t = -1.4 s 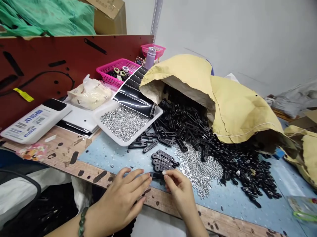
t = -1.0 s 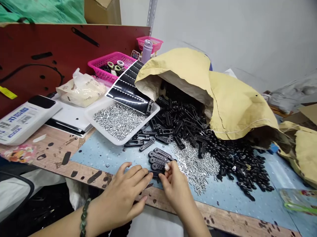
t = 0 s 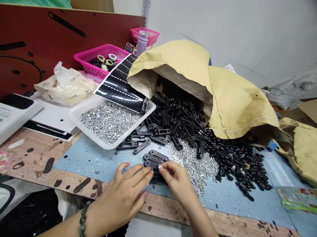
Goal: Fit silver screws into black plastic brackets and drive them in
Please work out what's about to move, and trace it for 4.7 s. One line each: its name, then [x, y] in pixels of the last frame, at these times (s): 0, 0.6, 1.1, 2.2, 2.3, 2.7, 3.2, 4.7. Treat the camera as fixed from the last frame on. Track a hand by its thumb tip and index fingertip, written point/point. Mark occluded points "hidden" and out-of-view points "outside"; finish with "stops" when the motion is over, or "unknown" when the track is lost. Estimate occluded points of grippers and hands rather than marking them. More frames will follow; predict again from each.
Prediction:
strip of black stickers: hidden hidden hidden outside outside [114, 213] [142, 189] [135, 181]
left hand: [141, 187]/[157, 174] outside/[113, 212] outside outside outside/[124, 223] [119, 210]/[129, 187] [132, 181]/[154, 168] [137, 173]/[147, 155]
right hand: [162, 168]/[159, 172] [165, 201]/[169, 206] outside outside outside [148, 211]/[145, 220] [165, 164]/[166, 174] [164, 161]/[160, 160]

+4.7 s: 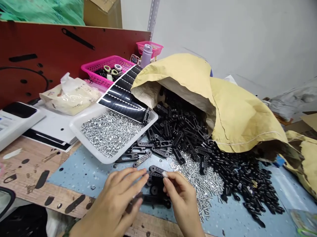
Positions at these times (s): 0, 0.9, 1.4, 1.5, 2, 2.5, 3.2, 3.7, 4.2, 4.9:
bunch of assembled black brackets: [157, 186] [157, 186] [157, 186] [157, 186] [157, 186] [157, 186] [157, 186] [157, 186] [157, 186] [155, 193]
strip of black stickers: [134, 203] [137, 205] [136, 203] [136, 203] [138, 201] [149, 188] hidden hidden hidden hidden
left hand: [135, 192]/[147, 172] [133, 196]/[151, 179] [129, 195]/[151, 180] [129, 193]/[150, 179] [135, 191]/[153, 178] [142, 193]/[160, 178] [144, 184]/[158, 172] [145, 182]/[159, 173] [149, 182]/[161, 171] [149, 205]/[161, 170]
right hand: [165, 179]/[161, 177] [159, 174]/[156, 176] [162, 174]/[160, 175] [161, 174]/[159, 175] [159, 174]/[155, 176] [157, 192]/[155, 179] [168, 169]/[164, 170] [167, 166]/[164, 168] [167, 169]/[165, 172] [167, 189]/[161, 178]

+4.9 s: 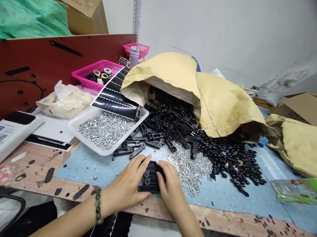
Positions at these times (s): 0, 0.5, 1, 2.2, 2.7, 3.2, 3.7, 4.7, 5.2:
bunch of assembled black brackets: [151, 178] [152, 179] [151, 176] [143, 176] stops
strip of black stickers: hidden hidden hidden [132, 186] [121, 217] [124, 229] [127, 230] hidden hidden
left hand: [146, 188]/[154, 157] [146, 195]/[153, 158] [147, 187]/[156, 162] [126, 181]/[142, 157] [132, 198]/[141, 180] [129, 211]/[143, 196] [131, 214]/[145, 195] [119, 204]/[133, 191] [122, 207]/[133, 190]
right hand: [160, 173]/[155, 164] [162, 173]/[161, 162] [172, 172]/[168, 161] [140, 186]/[129, 188] [154, 185]/[153, 186] [151, 188]/[150, 192] [151, 188]/[150, 192] [144, 178]/[150, 175] [140, 182]/[140, 185]

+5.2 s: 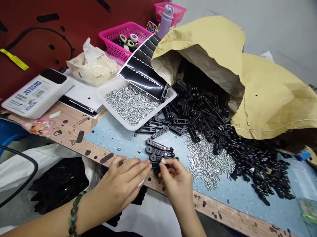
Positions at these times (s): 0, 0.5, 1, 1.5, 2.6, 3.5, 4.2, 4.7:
sheet of black stickers: [133, 203] [133, 203] [133, 203] [124, 209] [129, 210] [132, 206] [132, 206] hidden
left hand: [144, 180]/[154, 168] [140, 176]/[155, 168] [138, 174]/[157, 167] [127, 188]/[122, 183] [123, 214]/[133, 215] [147, 170]/[158, 162] [153, 168]/[161, 159] [150, 165]/[160, 159]
right hand: [161, 162]/[160, 164] [162, 164]/[162, 165] [175, 181]/[168, 171] [144, 208]/[147, 197] [128, 227]/[146, 204] [170, 157]/[167, 157] [168, 157]/[166, 160] [170, 158]/[174, 155]

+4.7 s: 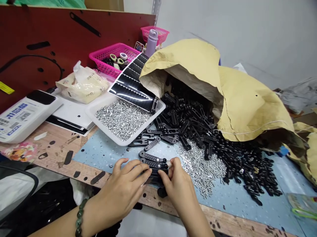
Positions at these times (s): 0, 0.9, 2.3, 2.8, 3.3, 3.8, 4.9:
strip of black stickers: hidden hidden [138, 178] [135, 156] hidden hidden hidden
left hand: [144, 181]/[154, 173] [134, 176]/[147, 167] [133, 181]/[149, 172] [135, 177]/[138, 150] [134, 171]/[144, 155] [135, 171]/[146, 156] [146, 184]/[160, 158]
right hand: [164, 171]/[167, 167] [157, 161]/[154, 164] [146, 181]/[136, 183] [154, 181]/[146, 184] [153, 154]/[154, 159] [153, 154]/[152, 160] [157, 195]/[156, 171]

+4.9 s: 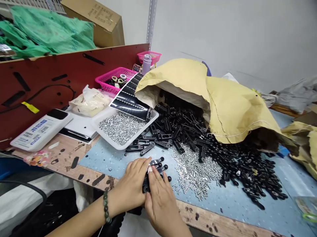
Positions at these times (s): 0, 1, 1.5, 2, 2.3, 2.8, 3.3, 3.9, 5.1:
bunch of assembled black brackets: [154, 174] outside hidden hidden hidden hidden hidden hidden hidden
single black plastic bracket: hidden [146, 151] [145, 158] [145, 168] [144, 177] [153, 170] [160, 170] [164, 163] [154, 164]
small black ball-end piece: hidden hidden hidden hidden hidden hidden hidden [219, 148] [165, 161]
left hand: [141, 186]/[154, 160] outside/[41, 207] unknown
right hand: [151, 195]/[149, 171] [155, 153]/[148, 145] [84, 144]/[84, 139] [110, 152]/[108, 145] [173, 180]/[168, 174] [214, 174]/[208, 166] [217, 151]/[213, 151] [219, 149]/[215, 145] [178, 188]/[176, 182]

